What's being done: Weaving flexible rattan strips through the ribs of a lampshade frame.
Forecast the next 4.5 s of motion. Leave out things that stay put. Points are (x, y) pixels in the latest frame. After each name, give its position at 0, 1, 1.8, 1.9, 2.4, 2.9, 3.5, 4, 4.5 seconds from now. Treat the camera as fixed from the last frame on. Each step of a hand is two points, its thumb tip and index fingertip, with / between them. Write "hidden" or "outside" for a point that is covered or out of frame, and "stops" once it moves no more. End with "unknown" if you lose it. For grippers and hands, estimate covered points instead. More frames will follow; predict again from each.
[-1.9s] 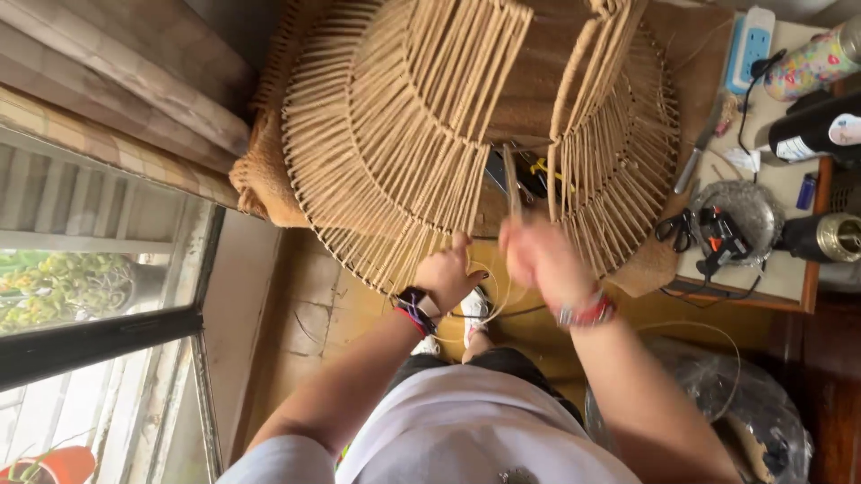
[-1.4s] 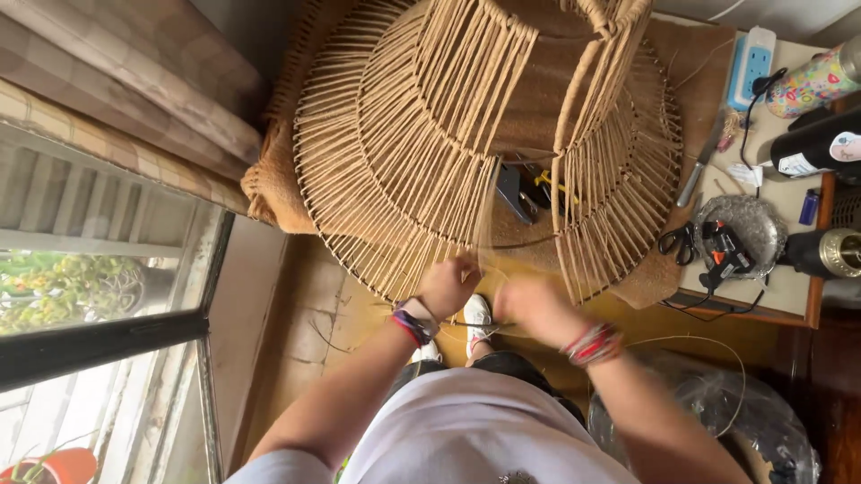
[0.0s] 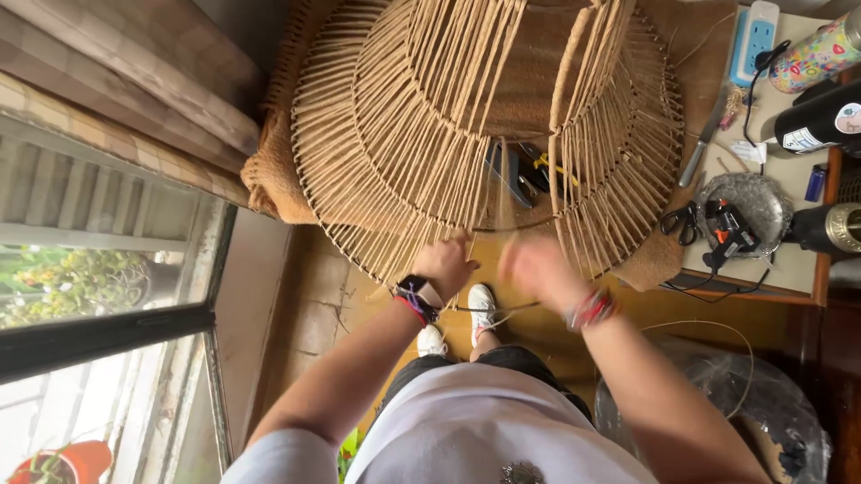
long tan rattan strip: (506, 222) (506, 318) (492, 253) (502, 276) (479, 247) (490, 244) (483, 217) (510, 216) (541, 156)
left hand: (481, 269)/(471, 251) (488, 246)/(503, 256) (482, 251)/(477, 253) (482, 246)/(491, 259) (473, 232)/(480, 260) (483, 246)/(479, 262) (471, 236)/(485, 250) (477, 250)/(467, 253) (478, 263)/(464, 263)
right hand: (523, 267)/(510, 269) (524, 340)/(526, 351) (500, 293)/(505, 302) (506, 308)/(514, 322) (496, 309)/(497, 314) (500, 274)/(503, 286) (511, 232)/(504, 245) (539, 141)/(522, 159) (545, 159)/(523, 153)

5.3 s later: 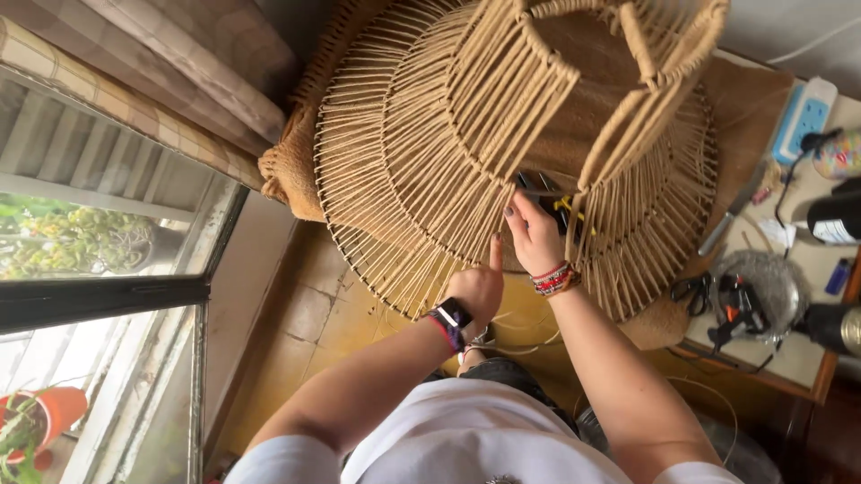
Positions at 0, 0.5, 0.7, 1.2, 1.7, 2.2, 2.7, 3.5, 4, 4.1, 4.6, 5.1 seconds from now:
long tan rattan strip: (515, 215) (498, 245) (499, 223) (565, 76) (571, 95) (530, 193) (595, 194) (532, 241) (547, 251) (529, 269) (519, 250) (520, 256)
left hand: (488, 285)/(494, 241) (544, 115)/(546, 99) (585, 36)/(581, 41) (601, 35)/(580, 36) (583, 67)/(600, 79) (600, 52)/(622, 26) (513, 279)/(512, 269) (525, 254)/(507, 264) (514, 267)/(515, 266) (512, 269)/(523, 282) (516, 262)/(506, 253) (519, 268)/(516, 277)
right hand: (512, 212)/(507, 194) (503, 173)/(501, 168) (495, 151)/(495, 144) (483, 125)/(485, 117) (495, 152)/(500, 142) (542, 211)/(542, 191) (570, 197)/(540, 214) (530, 289)/(518, 286) (539, 295)/(528, 290) (529, 318)/(523, 316) (525, 316)/(516, 325) (519, 335)/(522, 342)

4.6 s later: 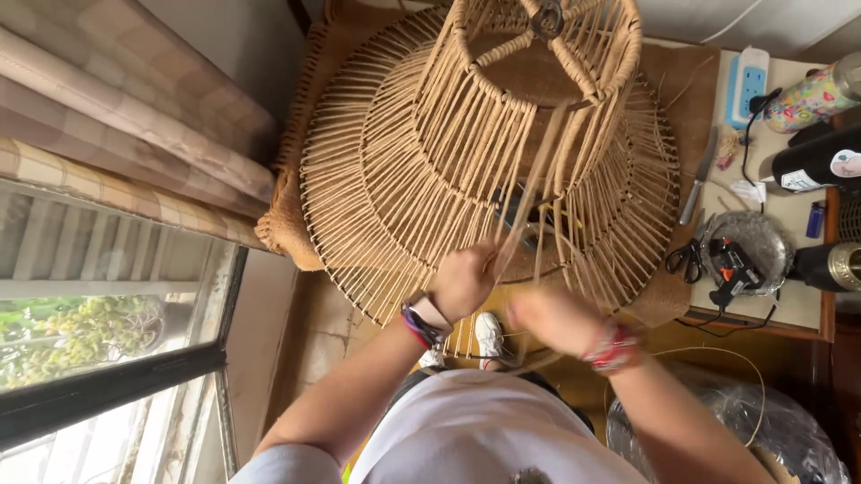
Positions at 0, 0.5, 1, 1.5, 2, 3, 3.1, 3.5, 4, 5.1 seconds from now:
long tan rattan strip: (509, 253) (511, 258) (540, 227) (554, 216) (523, 246) (498, 260) (521, 263) (519, 296) (506, 213) (507, 212)
left hand: (509, 265)/(498, 259) (511, 268)/(511, 278) (506, 276)/(494, 261) (493, 266)/(476, 245) (499, 270)/(489, 253) (503, 261)/(510, 256) (505, 263)/(496, 247) (477, 268)/(481, 229) (484, 266)/(498, 225) (548, 74)/(525, 97)
right hand: (528, 312)/(521, 322) (527, 332)/(531, 338) (547, 286)/(522, 279) (571, 273)/(536, 244) (539, 299)/(533, 295) (534, 315)/(532, 318) (545, 285)/(528, 274) (549, 317)/(544, 322) (505, 254)/(507, 250) (535, 116)/(551, 125)

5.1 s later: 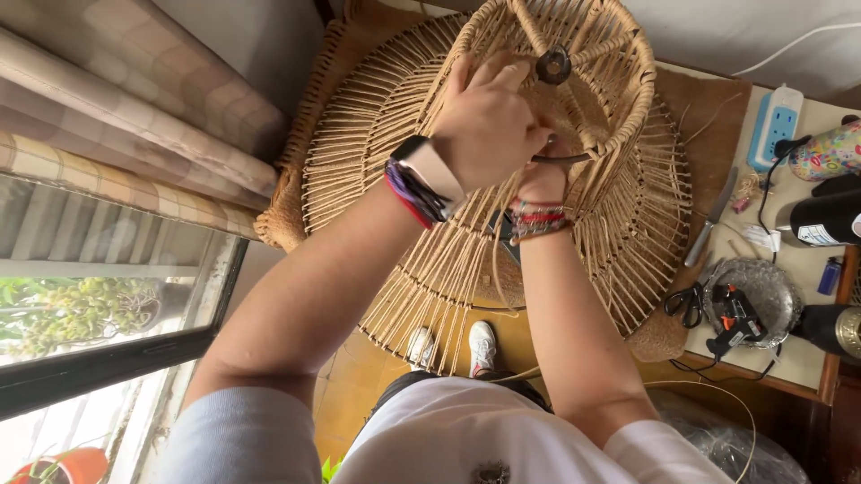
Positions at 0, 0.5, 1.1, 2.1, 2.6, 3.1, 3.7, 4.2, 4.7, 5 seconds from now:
long tan rattan strip: (498, 255) (519, 252) (528, 307) (513, 341) (532, 335) (507, 283) (498, 323) (488, 300) (498, 311) (535, 346)
left hand: (550, 128)/(525, 146) (503, 285)/(498, 282) (506, 316)/(485, 283) (497, 329)/(492, 336) (502, 333)/(495, 327) (497, 324)/(475, 307) (486, 315)/(481, 296) (480, 312)/(475, 305) (495, 319)/(504, 337) (487, 331)/(467, 298)
right hand: (540, 155)/(556, 165) (545, 243)/(539, 210) (543, 294)/(517, 294) (505, 392)/(512, 406) (515, 384)/(509, 382) (536, 335)/(509, 332) (515, 373)/(507, 369) (499, 297)/(463, 248) (517, 379)/(523, 387) (540, 321)/(521, 302)

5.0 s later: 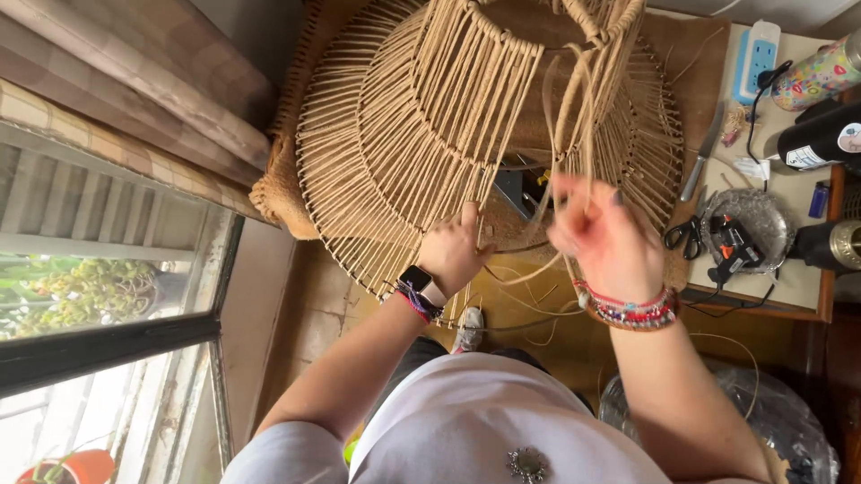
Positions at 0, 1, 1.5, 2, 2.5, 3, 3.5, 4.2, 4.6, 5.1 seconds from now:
long tan rattan strip: (549, 255) (527, 207) (511, 225) (499, 225) (513, 217) (514, 184) (521, 186) (474, 207) (520, 173) (501, 175)
left hand: (498, 257)/(474, 226) (482, 217)/(499, 215) (504, 234)/(506, 244) (497, 234)/(500, 243) (489, 212)/(499, 217) (492, 215)/(493, 235) (486, 208)/(502, 219) (472, 204)/(480, 226) (496, 184)/(515, 214) (505, 185)/(523, 199)
right hand: (555, 214)/(534, 203) (554, 83)/(528, 101) (521, 294)/(523, 304) (513, 260)/(521, 274) (499, 165)/(494, 177) (537, 108)/(527, 107) (510, 222)/(507, 226) (483, 256)/(494, 256) (550, 201)/(538, 190) (500, 180)/(505, 176)

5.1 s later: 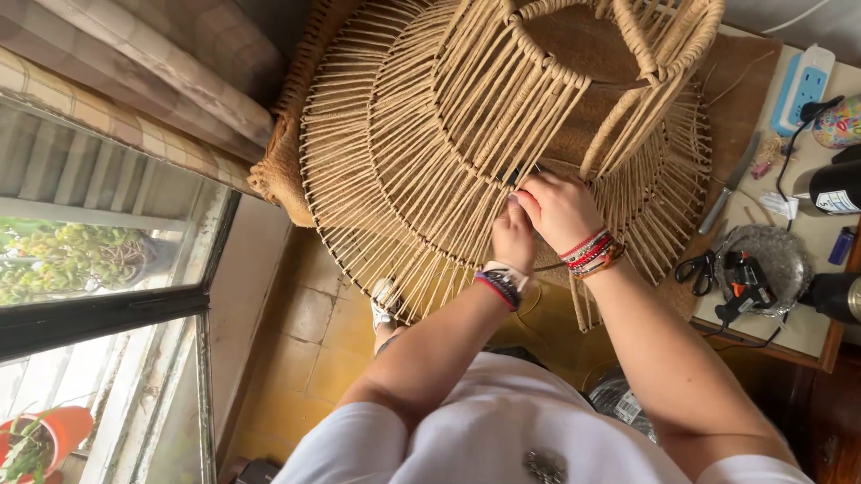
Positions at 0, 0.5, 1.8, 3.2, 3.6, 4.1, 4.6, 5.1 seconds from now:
long tan rattan strip: (518, 191) (531, 168) (542, 298) (546, 286) (544, 281) (542, 278) (540, 282) (541, 264)
left hand: (521, 205)/(538, 221) (562, 182)/(561, 175) (503, 278)/(486, 288) (492, 284)/(472, 279) (506, 292)/(479, 295) (499, 283)/(477, 285) (491, 277)/(469, 277) (493, 280)/(479, 286)
right hand: (516, 196)/(521, 192) (539, 163)/(541, 149) (568, 255)/(562, 267) (593, 252)/(573, 241) (568, 241)/(550, 249) (592, 268)/(568, 257) (604, 277)/(577, 264) (616, 215)/(597, 218)

